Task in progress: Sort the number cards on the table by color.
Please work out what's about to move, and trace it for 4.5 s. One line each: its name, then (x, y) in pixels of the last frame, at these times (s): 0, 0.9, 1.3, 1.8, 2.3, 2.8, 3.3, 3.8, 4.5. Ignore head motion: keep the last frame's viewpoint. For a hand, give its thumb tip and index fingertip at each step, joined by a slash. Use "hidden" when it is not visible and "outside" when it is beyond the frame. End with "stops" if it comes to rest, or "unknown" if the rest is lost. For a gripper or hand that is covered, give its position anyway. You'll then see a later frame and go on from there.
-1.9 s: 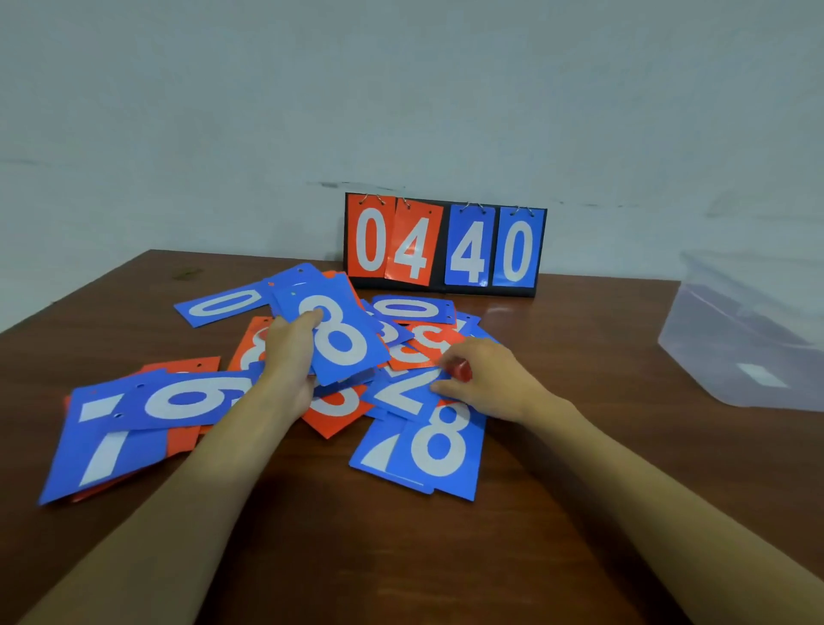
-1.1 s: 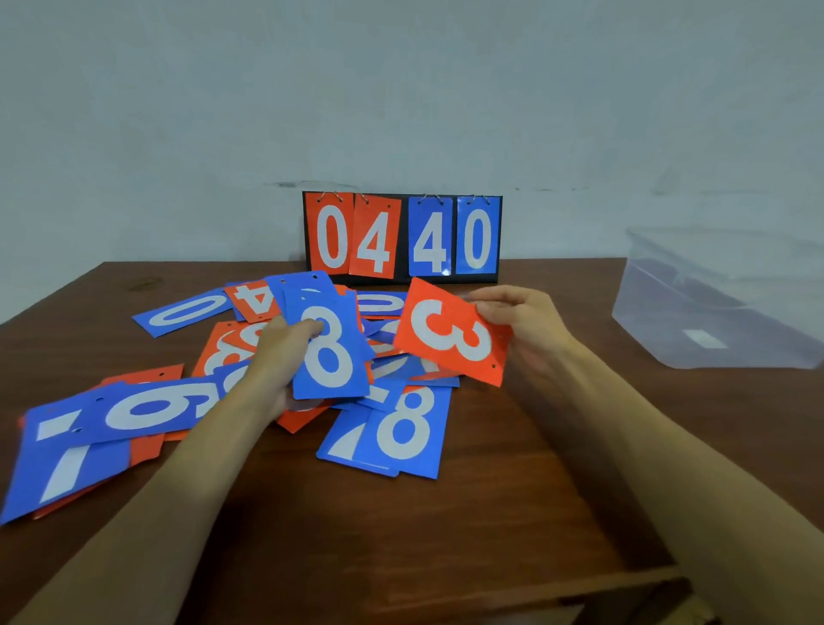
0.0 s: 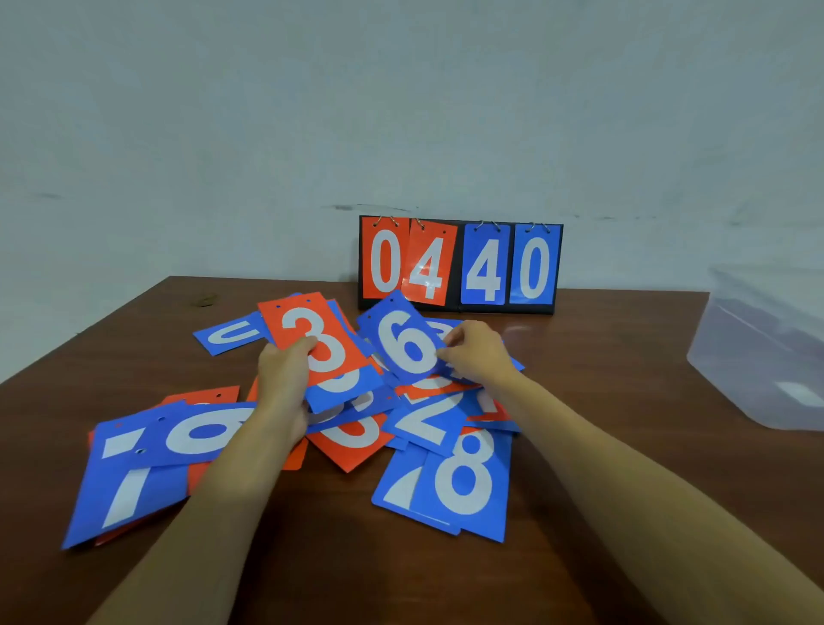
stack of red and blue number cards: (322, 353) (310, 342) (312, 353) (359, 358) (362, 360) (372, 364) (380, 375) (391, 378) (390, 376)
blue 6 card: (404, 339) (311, 339) (313, 352) hidden hidden hidden hidden hidden hidden
blue 0 card: hidden (398, 350) (418, 334) (374, 350) (368, 355) (375, 360) (380, 374) hidden hidden
blue 0 card: (444, 329) (444, 329) (444, 329) (444, 329) (427, 338) (455, 355) (451, 365) (399, 378) (396, 374)
left hand: (319, 332)/(308, 336) (307, 327)/(295, 323) (314, 343)/(300, 336) (363, 340)/(346, 331) (365, 340)/(364, 336) (371, 352)/(369, 342) (377, 361)/(374, 357) (387, 363)/(387, 362) (388, 358)/(394, 358)
right hand: (435, 351)/(444, 354) (379, 362)/(419, 360) (449, 340)/(452, 348) (414, 330)/(414, 342) (438, 346)/(459, 331) (493, 361)/(498, 354) (475, 333)/(470, 333) (469, 353)/(492, 340) (488, 340)/(483, 331)

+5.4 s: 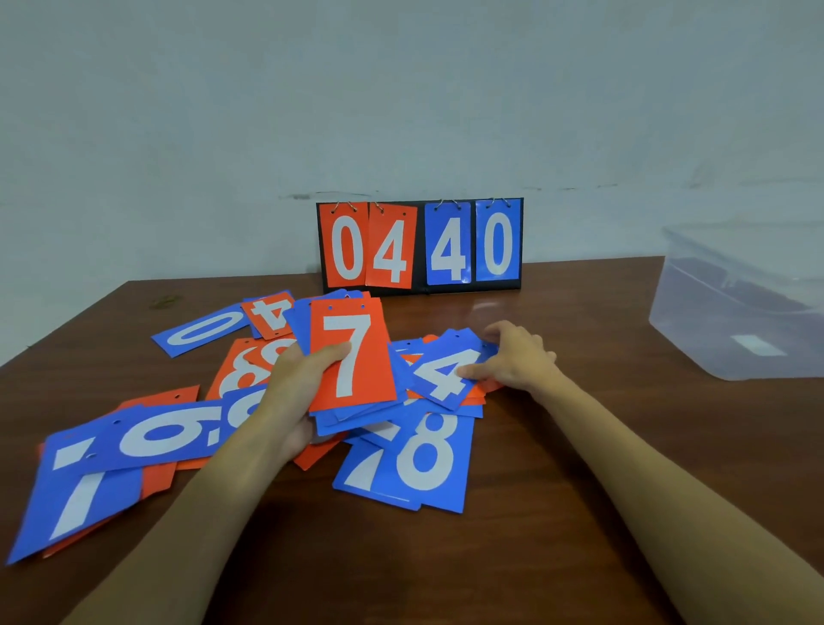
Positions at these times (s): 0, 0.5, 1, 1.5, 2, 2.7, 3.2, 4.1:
stack of red and blue number cards: (348, 358) (353, 364) (356, 355) (353, 357) (367, 374) (341, 347) (340, 351) (348, 350)
blue 4 card: (447, 370) (460, 357) (358, 344) (354, 351) (363, 360) hidden hidden hidden
red 8 card: hidden hidden (437, 372) (451, 375) (419, 366) (345, 339) (346, 346) hidden
blue 2 card: hidden hidden hidden hidden hidden (434, 371) (478, 356) (344, 342)
left hand: (353, 339)/(341, 330) (355, 341)/(346, 331) (344, 341)/(345, 339) (356, 341)/(341, 339) (375, 350)/(377, 346) (324, 344)/(323, 338) (322, 344)/(316, 337) (346, 340)/(342, 333)
right hand: (454, 367)/(483, 333) (486, 316)/(479, 313) (441, 361)/(473, 358) (471, 375)/(495, 332) (453, 334)/(448, 323) (426, 380)/(465, 358) (499, 310)/(495, 312) (416, 334)/(438, 324)

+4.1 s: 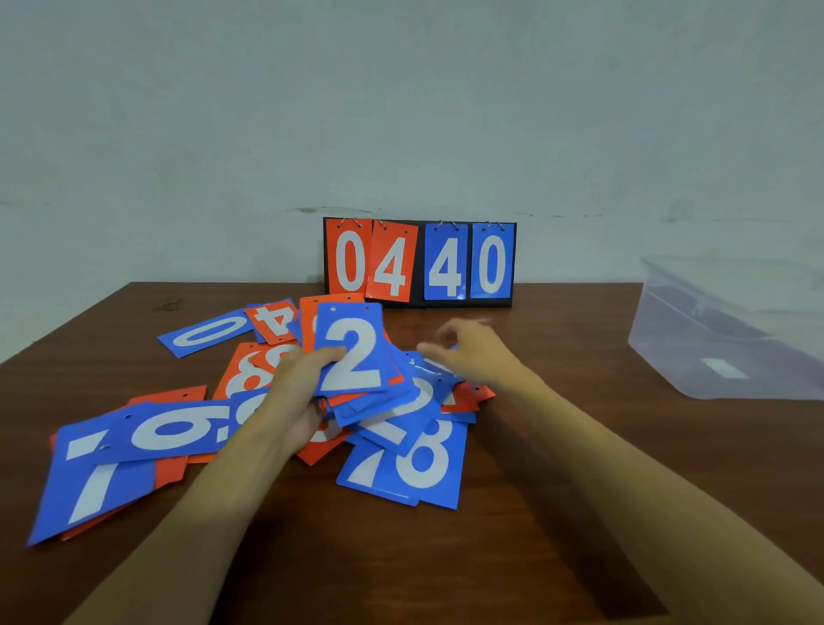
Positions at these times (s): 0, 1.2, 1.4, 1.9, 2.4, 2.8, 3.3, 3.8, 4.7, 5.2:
stack of red and blue number cards: (353, 357) (325, 354) (321, 353) (335, 358) (356, 363) (365, 368) (360, 366) (374, 367) (412, 364) (382, 356)
blue 2 card: (402, 411) (323, 345) (317, 345) (334, 352) (358, 361) hidden hidden hidden hidden hidden
blue 7 card: (431, 374) (410, 387) (410, 390) (433, 401) (473, 355) (371, 372) (367, 370) (381, 370) hidden hidden
blue 7 card: hidden hidden hidden hidden hidden (445, 369) (458, 367) (492, 351) (432, 361) (395, 351)
left hand: (352, 348)/(347, 341) (328, 338)/(311, 335) (321, 337)/(302, 335) (336, 341)/(316, 334) (357, 347)/(337, 335) (369, 352)/(351, 340) (361, 348)/(337, 337) (377, 350)/(355, 337) (418, 347)/(408, 341) (383, 343)/(368, 331)
right hand: (416, 345)/(435, 336) (395, 349)/(418, 341) (388, 374)/(410, 348) (431, 383)/(447, 361) (479, 296)/(482, 308) (402, 302)/(413, 313) (460, 373)/(482, 355) (531, 323)/(524, 325) (457, 313)/(466, 319) (456, 391)/(485, 367)

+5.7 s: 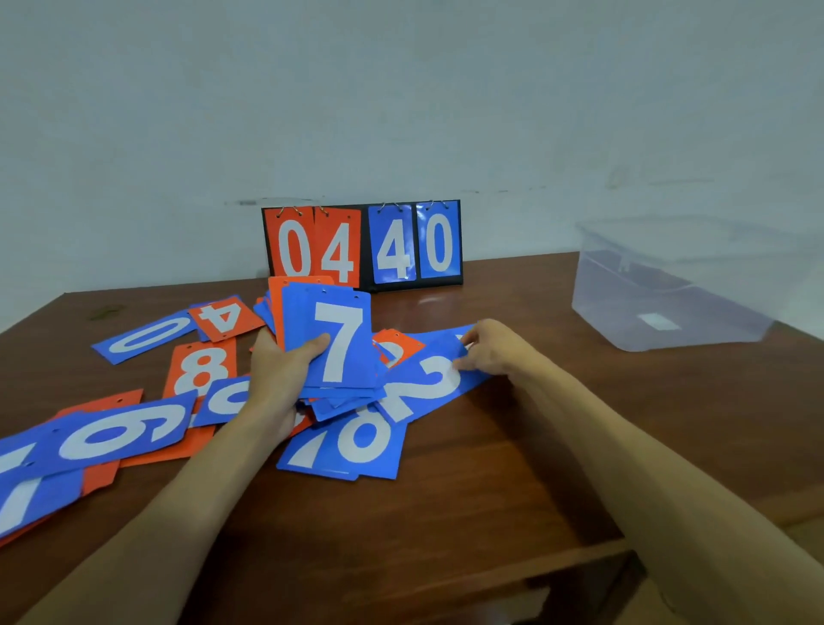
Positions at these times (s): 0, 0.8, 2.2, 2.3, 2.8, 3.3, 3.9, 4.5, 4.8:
stack of red and blue number cards: (327, 341) (334, 345) (394, 325) (425, 298) (478, 330) (453, 318) (230, 320) (235, 332) (265, 338)
blue 2 card: (422, 383) (346, 346) hidden hidden hidden hidden hidden hidden hidden
blue 3 card: (447, 338) (437, 348) (402, 332) (433, 304) (485, 339) (456, 324) (228, 322) (237, 335) (264, 343)
blue 6 card: (224, 399) (224, 399) (224, 399) (224, 399) (224, 399) (224, 399) (288, 400) (363, 385) (338, 373)
left hand: (327, 328)/(304, 319) (337, 334)/(319, 319) (394, 313)/(373, 281) (427, 293)/(409, 252) (485, 335)/(456, 299) (451, 315)/(437, 293) (226, 315)/(235, 312) (230, 321)/(221, 311) (264, 318)/(267, 317)
right hand: (447, 363)/(460, 348) (435, 336)/(482, 317) (407, 280)/(406, 305) (442, 258)/(437, 275) (490, 301)/(485, 286) (461, 292)/(459, 286) (291, 382)/(334, 365) (354, 334)/(347, 311) (304, 309)/(314, 301)

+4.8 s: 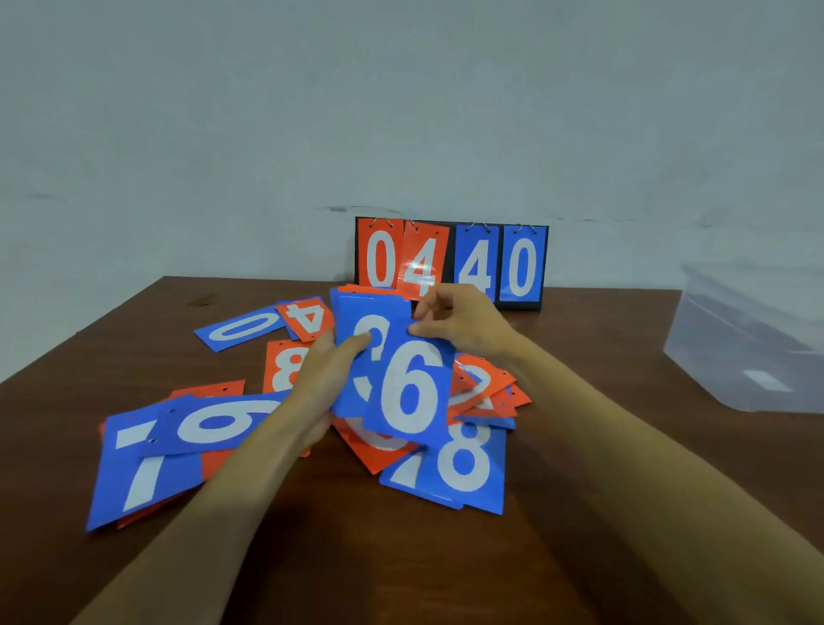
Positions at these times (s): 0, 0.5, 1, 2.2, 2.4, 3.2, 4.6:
stack of red and blue number cards: (368, 348) (324, 340) (342, 348) (361, 355) (364, 357) (383, 365) (366, 359)
blue 6 card: (412, 387) (327, 343) (342, 351) hidden hidden hidden hidden
red 5 card: (395, 360) (391, 359) (441, 320) (359, 348) (363, 348) hidden hidden
red 0 card: hidden (423, 386) (423, 386) (445, 392) (457, 396) (394, 387) hidden
red 6 card: (375, 441) (375, 441) (375, 441) (375, 441) (375, 441) (375, 441) (374, 361)
left hand: (372, 329)/(370, 327) (319, 322)/(314, 322) (344, 337)/(337, 333) (347, 348)/(347, 345) (358, 341)/(353, 342) (394, 356)/(382, 346) (366, 346)/(353, 337)
right hand: (409, 325)/(420, 318) (391, 364)/(413, 349) (484, 312)/(482, 309) (460, 391)/(481, 363) (465, 401)/(489, 370) (396, 345)/(410, 334) (440, 347)/(466, 357)

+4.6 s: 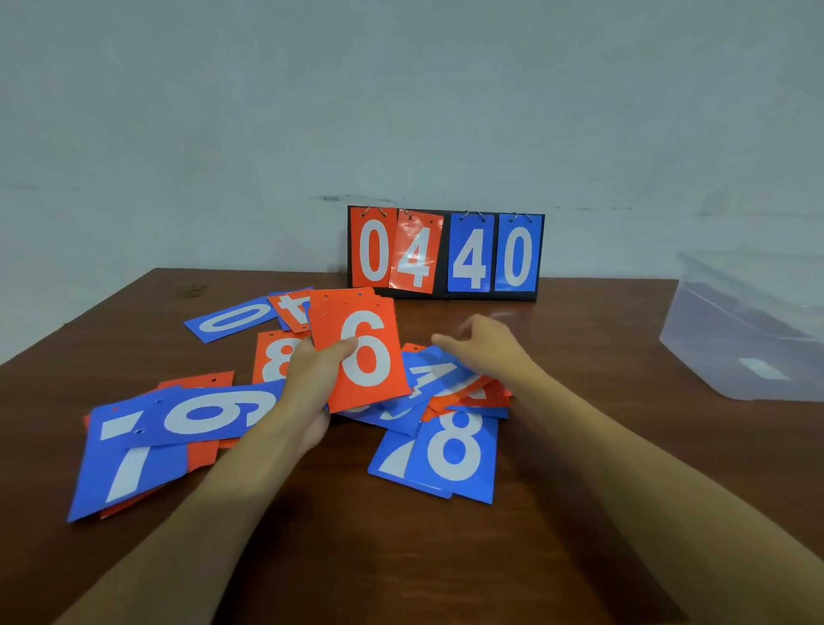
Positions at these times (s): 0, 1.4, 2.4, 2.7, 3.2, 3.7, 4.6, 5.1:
stack of red and blue number cards: (357, 349) (305, 333) (327, 339) (329, 342) (369, 355) (378, 347) (426, 358) (387, 345)
blue 4 card: (436, 371) (305, 329) hidden hidden hidden hidden hidden hidden
blue 0 card: (382, 412) (366, 382) (327, 335) (328, 338) hidden hidden hidden hidden
blue 5 card: hidden (406, 405) (400, 393) (417, 374) (382, 357) (378, 341) hidden hidden
red 9 card: hidden hidden hidden (457, 382) (457, 382) (471, 384) (459, 375) (409, 344)
red 3 card: hidden hidden hidden hidden hidden hidden (492, 384) (465, 385)
left hand: (356, 336)/(343, 327) (295, 323)/(292, 328) (324, 328)/(319, 329) (322, 327)/(314, 328) (378, 341)/(364, 336) (373, 330)/(363, 326) (442, 345)/(426, 337) (389, 325)/(374, 323)
right hand: (433, 336)/(459, 347) (379, 367)/(398, 347) (403, 376)/(426, 353) (444, 327)/(446, 328) (400, 301)/(409, 299) (468, 383)/(494, 354) (460, 314)/(462, 310) (462, 381)/(490, 351)

